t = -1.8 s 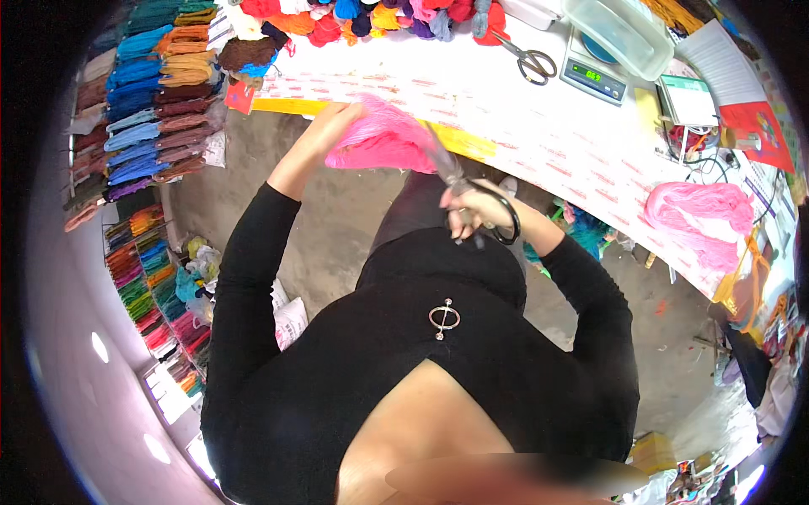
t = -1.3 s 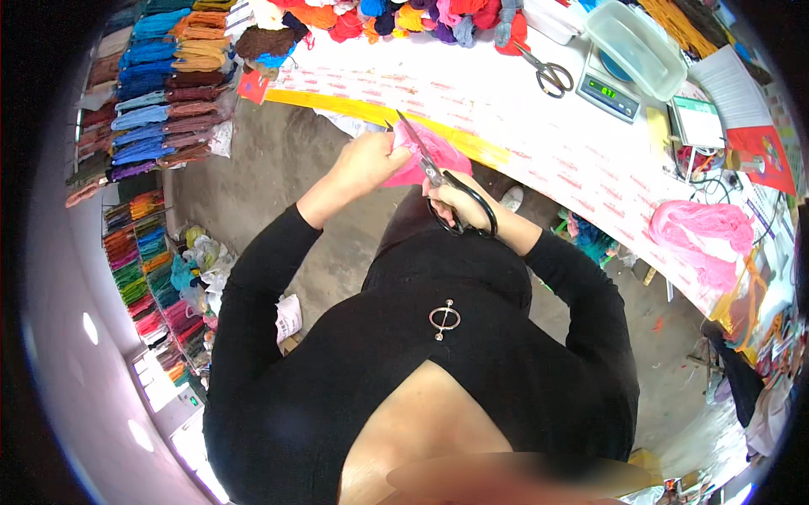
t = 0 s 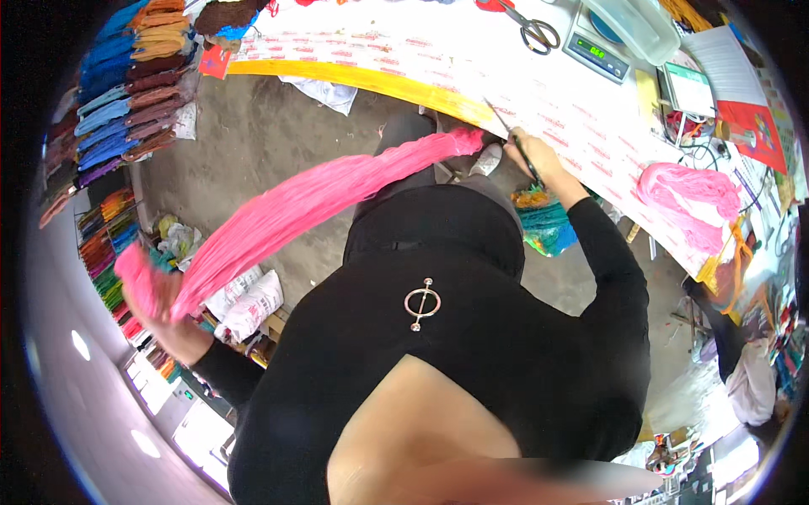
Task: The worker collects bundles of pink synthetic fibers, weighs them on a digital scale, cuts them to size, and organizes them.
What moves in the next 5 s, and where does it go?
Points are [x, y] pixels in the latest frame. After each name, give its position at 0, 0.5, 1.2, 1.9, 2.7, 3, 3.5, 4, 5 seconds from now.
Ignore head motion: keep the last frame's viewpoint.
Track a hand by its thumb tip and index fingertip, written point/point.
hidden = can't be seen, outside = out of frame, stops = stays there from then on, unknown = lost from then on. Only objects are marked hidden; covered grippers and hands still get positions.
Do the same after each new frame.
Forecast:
thick pink fiber bundle: [288, 210] [289, 257] [279, 238] [260, 259] [275, 185] [339, 140] [563, 189] [500, 61] [686, 193]
large black-handled scissors: [516, 141] [467, 166] [487, 153] [399, 185] [366, 207] [464, 152] [577, 122] [578, 138] [578, 138]
left hand: [144, 278]/[148, 267] [223, 215]/[239, 213] [131, 379]/[121, 374] [117, 378]/[127, 382] [140, 174]/[155, 199] [221, 76]/[249, 101] outside unknown
right hand: [508, 147]/[516, 142] [477, 171]/[482, 162] [481, 159]/[485, 153] [400, 196]/[394, 184] [364, 222]/[355, 199] [442, 160]/[440, 155] [576, 126]/[580, 126] [604, 227]/[571, 227] [643, 167]/[650, 173]

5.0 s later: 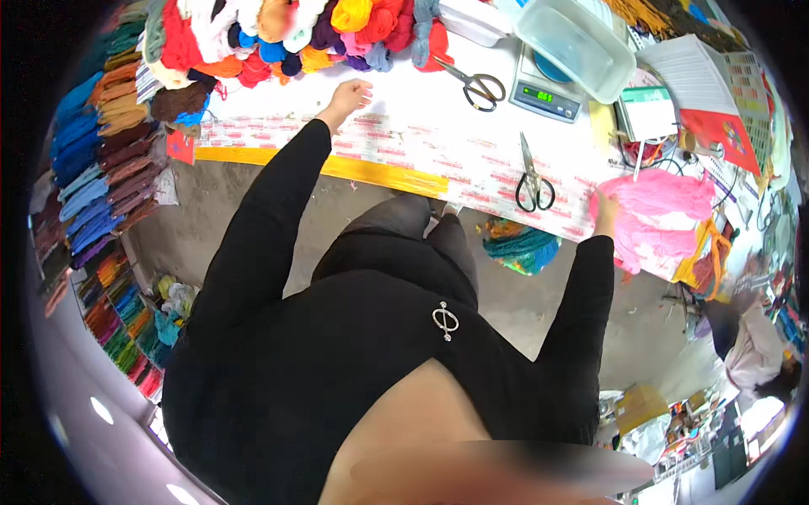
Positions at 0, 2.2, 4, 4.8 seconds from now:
left hand: [365, 89]/[373, 88] [610, 397]/[608, 395] [604, 439]/[603, 439] [599, 445]/[598, 444]
right hand: [600, 190]/[609, 192] [506, 378]/[506, 376] [584, 472]/[585, 471] [593, 471]/[593, 471]

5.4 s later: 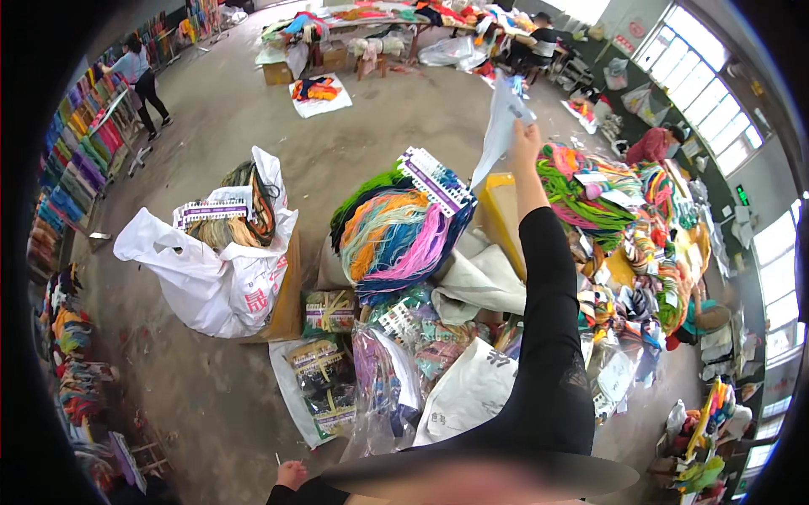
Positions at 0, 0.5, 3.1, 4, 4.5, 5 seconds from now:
printed color chart sheet: [502, 124] [209, 424] hidden hidden hidden hidden
left hand: [297, 461]/[300, 464] [260, 473]/[251, 462] outside unknown
right hand: [514, 123]/[516, 126] [228, 395]/[233, 394] unknown

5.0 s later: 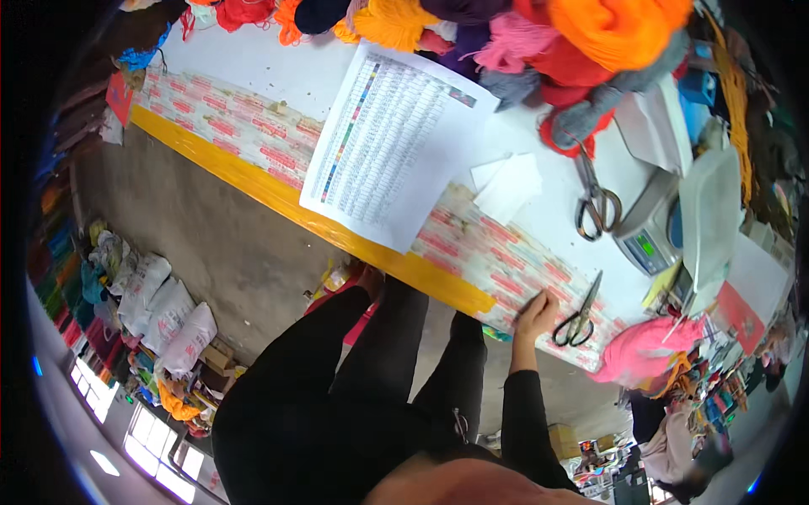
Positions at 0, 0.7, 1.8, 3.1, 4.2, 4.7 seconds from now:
stool with red cushion: [344, 303] [379, 315] [442, 321] stops
digital scale: [652, 234] [652, 234] [652, 234] [636, 280] [563, 354] [563, 354]
clear plastic tub: [710, 225] [710, 225] [710, 225] [696, 255] [628, 329] [624, 326]
small white paper: [508, 187] [508, 187] [508, 187] [508, 187] [512, 233] [488, 324]
left hand: [375, 283]/[379, 269] [415, 286]/[418, 274] [463, 277]/[468, 266] [622, 260]/[627, 217] [510, 224]/[517, 203] [479, 297]/[488, 289]
right hand: [542, 294]/[542, 291] [550, 311]/[549, 308] [559, 321]/[569, 319] [657, 282]/[662, 270] [613, 333]/[618, 328] [520, 309]/[531, 302]

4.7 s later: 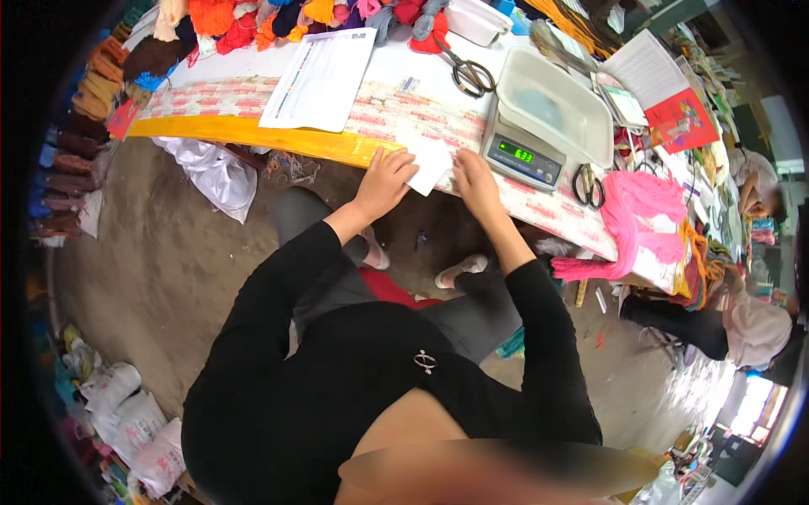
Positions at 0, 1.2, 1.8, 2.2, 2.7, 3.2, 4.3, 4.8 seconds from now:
dark brown-handled scissors: [465, 71] [468, 92] [461, 99] stops
small white paper: [426, 162] [418, 158] [418, 158] [418, 158] [418, 158] [418, 158] [418, 190] [412, 199]
thin pink fiber skein: [369, 8] [369, 8] outside outside [165, 51] [228, 84] stops
left hand: [411, 182]/[415, 164] [392, 88]/[395, 70] [362, 4]/[372, 4] [129, 27]/[143, 6] [136, 24]/[148, 13] [331, 109]/[337, 94] [401, 188]/[399, 168] [407, 209]/[411, 191]
right hand: [458, 168]/[462, 151] [442, 111]/[459, 103] [462, 221]/[465, 208] [457, 219]/[457, 207] [450, 211]/[451, 201] [433, 192]/[437, 179] [429, 210]/[448, 186] [429, 216]/[435, 201]

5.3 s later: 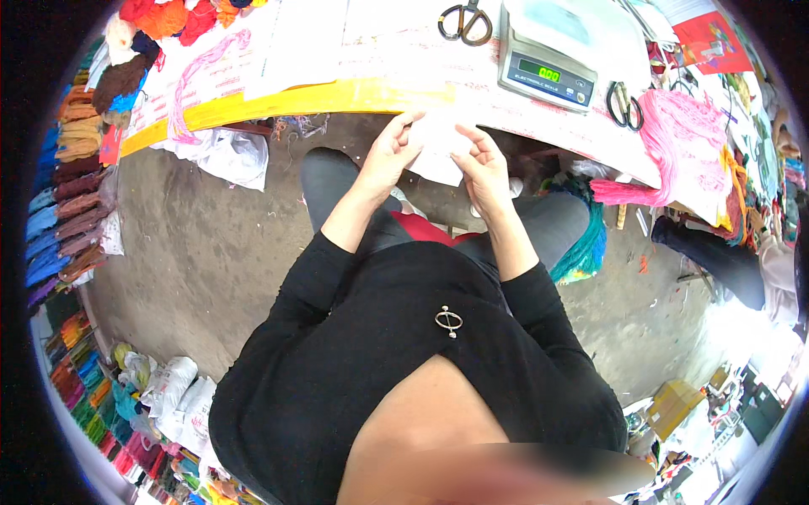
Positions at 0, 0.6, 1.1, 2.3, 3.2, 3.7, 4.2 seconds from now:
small white paper: [436, 151] [436, 142] [434, 156] [417, 136] [411, 131] [407, 132] [399, 151]
left hand: [423, 146]/[422, 118] [429, 153]/[433, 140] [426, 152]/[427, 144] [412, 126]/[411, 121] [400, 121]/[400, 115] [397, 120]/[393, 138] [397, 147]/[395, 149]
right hand: [454, 153]/[460, 126] [440, 162]/[455, 128] [441, 155]/[441, 148] [425, 130]/[428, 122] [421, 122]/[423, 128] [422, 127]/[427, 125] [406, 140]/[398, 111]

